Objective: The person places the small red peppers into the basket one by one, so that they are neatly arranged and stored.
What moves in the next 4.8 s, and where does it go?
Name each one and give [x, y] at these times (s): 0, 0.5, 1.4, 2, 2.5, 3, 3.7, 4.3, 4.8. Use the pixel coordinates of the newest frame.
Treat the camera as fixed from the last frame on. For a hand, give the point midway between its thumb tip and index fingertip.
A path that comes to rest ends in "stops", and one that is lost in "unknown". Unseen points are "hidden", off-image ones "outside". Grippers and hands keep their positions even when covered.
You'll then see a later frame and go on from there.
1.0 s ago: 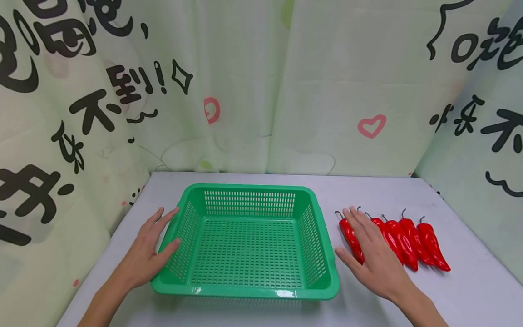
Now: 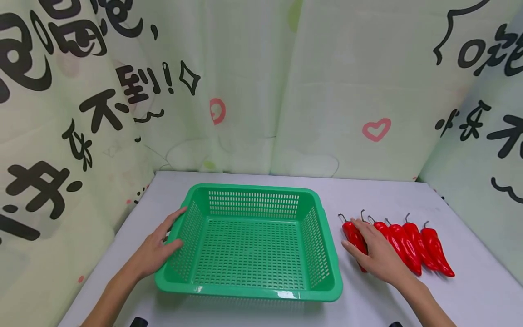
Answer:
small red pepper: [355, 240] [353, 242] [348, 243] [350, 238] [350, 218] [332, 206] [305, 194] [280, 189] [262, 187]
right hand: [352, 233] [351, 240] [344, 245] [347, 238] [347, 218] [330, 207] [302, 194] [278, 189] [260, 187]

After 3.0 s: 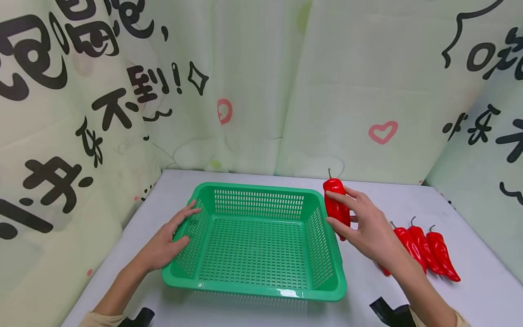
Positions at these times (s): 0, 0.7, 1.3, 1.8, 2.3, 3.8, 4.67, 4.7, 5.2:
small red pepper: [337, 207] [310, 195] [285, 189] [268, 187] [250, 193] [229, 226] [220, 248] stops
right hand: [334, 208] [307, 195] [283, 189] [266, 187] [248, 193] [229, 226] [228, 236] stops

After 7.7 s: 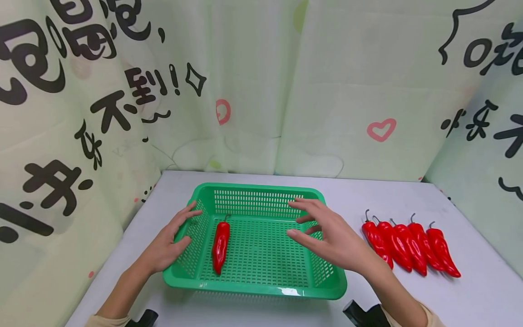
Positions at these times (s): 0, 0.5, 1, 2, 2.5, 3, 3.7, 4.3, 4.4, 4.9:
small red pepper: [377, 243] [377, 243] [377, 243] [377, 243] [377, 243] [377, 243] [377, 243] [377, 243] [376, 247] [364, 247]
right hand: [296, 218] [312, 219] [327, 213] [345, 222] [355, 222] [364, 219] [374, 222] [375, 229] [374, 230] [365, 236]

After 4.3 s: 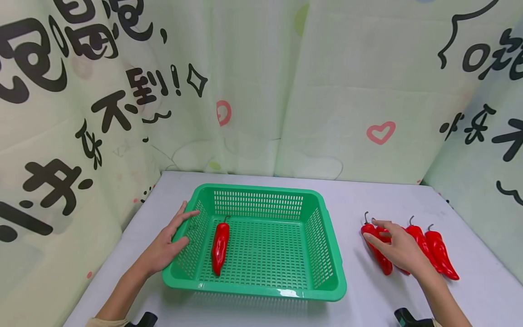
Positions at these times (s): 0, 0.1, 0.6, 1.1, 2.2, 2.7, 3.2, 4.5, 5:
small red pepper: [377, 248] [376, 248] [363, 248] [360, 247] [359, 221] [345, 211] [324, 205] [280, 195] [267, 199]
right hand: [374, 231] [373, 232] [364, 238] [358, 238] [361, 213] [348, 203] [328, 197] [279, 189] [266, 194]

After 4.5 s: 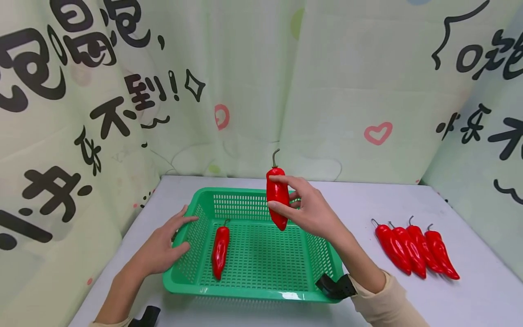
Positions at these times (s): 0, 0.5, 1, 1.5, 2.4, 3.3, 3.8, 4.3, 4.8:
small red pepper: [278, 197] [265, 201] [256, 214] [253, 228] [253, 240] [239, 252] stops
left hand: [202, 229] [202, 229] [202, 226] [204, 223] [206, 218] unknown
right hand: [278, 191] [265, 196] [255, 210] [252, 225] [251, 237] [246, 241] [248, 232] [257, 212] [269, 202]

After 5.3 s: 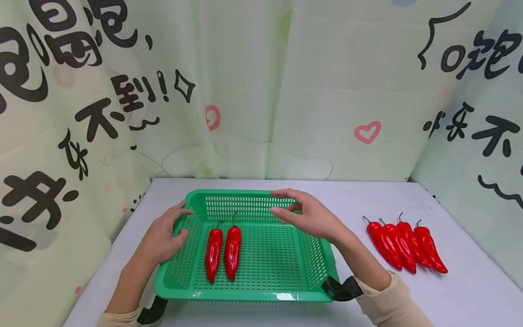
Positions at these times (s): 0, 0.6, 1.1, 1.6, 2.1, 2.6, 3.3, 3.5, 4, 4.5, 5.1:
right hand: [278, 203] [296, 208] [315, 212] [326, 215] [335, 217] [346, 221] [362, 227] [368, 229] [381, 232] stops

